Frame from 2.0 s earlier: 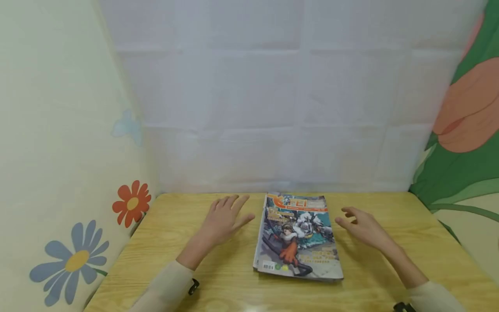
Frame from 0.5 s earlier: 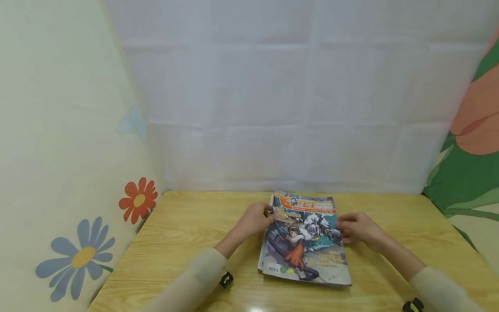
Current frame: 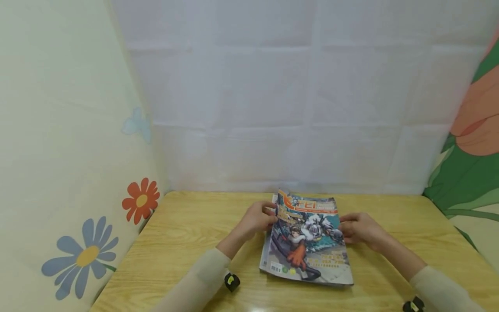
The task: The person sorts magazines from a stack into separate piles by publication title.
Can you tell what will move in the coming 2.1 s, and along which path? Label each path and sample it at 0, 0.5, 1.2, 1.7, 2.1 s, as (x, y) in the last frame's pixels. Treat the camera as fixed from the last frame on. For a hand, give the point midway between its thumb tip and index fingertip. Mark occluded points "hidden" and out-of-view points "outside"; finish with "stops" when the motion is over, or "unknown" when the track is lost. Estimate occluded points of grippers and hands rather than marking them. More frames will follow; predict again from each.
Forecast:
large comic magazine with orange title: (310, 236) (311, 234) (334, 226) (364, 228) hidden
left hand: (261, 212) (263, 209) (281, 199) (310, 203) unknown
right hand: (322, 222) (322, 218) (344, 209) (372, 208) unknown

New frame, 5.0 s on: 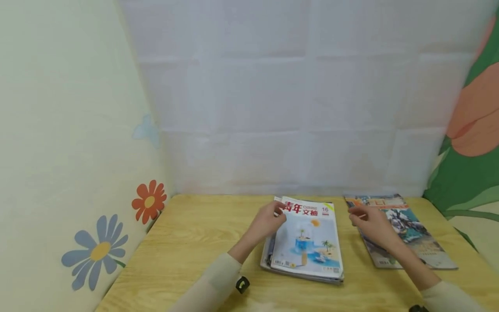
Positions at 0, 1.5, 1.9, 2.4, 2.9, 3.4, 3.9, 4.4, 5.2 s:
white magazine with red title: (307, 237) (307, 235) (310, 234) (308, 233) (296, 226) (268, 222) (238, 215) (223, 220) (219, 225)

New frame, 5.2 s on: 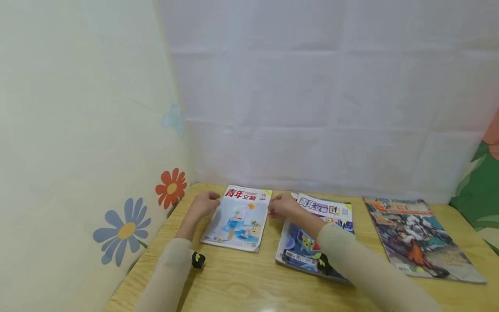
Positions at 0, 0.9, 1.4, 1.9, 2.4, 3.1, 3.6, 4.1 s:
purple illustrated magazine: (319, 236) (319, 236) (319, 236) (319, 236) (321, 235) (326, 234) (329, 232) (320, 224)
left hand: (205, 198) (251, 206) (270, 214) (275, 216) (277, 213) (284, 214) (284, 213) (275, 208)
right hand: (253, 206) (297, 205) (322, 212) (334, 224) (332, 229) (335, 231) (339, 228) (334, 217)

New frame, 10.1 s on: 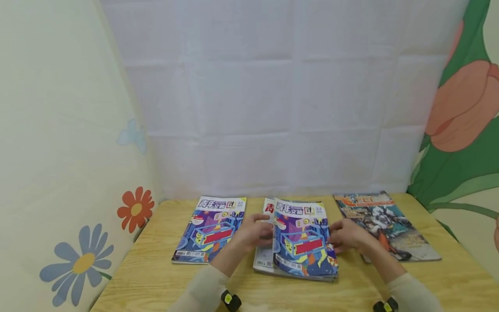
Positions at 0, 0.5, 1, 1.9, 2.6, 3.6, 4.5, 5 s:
purple illustrated magazine: (303, 238) (304, 238) (298, 233) (253, 221) (216, 224) (213, 228) stops
left hand: (255, 221) (260, 224) (253, 223) (213, 212) (180, 216) (176, 217) (206, 211) (232, 221)
right hand: (311, 233) (313, 231) (308, 225) (265, 217) (229, 220) (230, 220) (275, 219) (293, 228)

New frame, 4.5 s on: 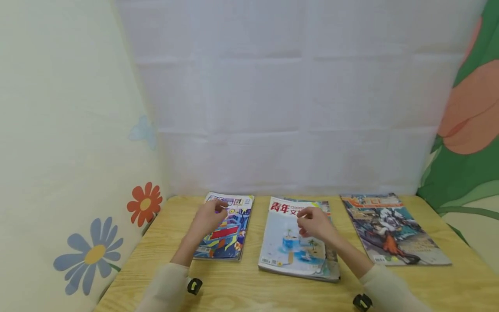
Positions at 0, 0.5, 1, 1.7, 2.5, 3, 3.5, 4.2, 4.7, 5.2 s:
white magazine with red title and creased corner: (292, 236) (292, 236) (294, 234) (296, 233) (300, 221) (293, 217) (270, 211) (231, 204) (216, 214) (215, 222)
left hand: (212, 208) (238, 218) (248, 227) (255, 224) (256, 212) (248, 209) (225, 206) (191, 201) (177, 210) (178, 220)
right hand: (280, 217) (299, 228) (303, 234) (304, 234) (305, 225) (303, 218) (281, 208) (245, 203) (228, 215) (228, 220)

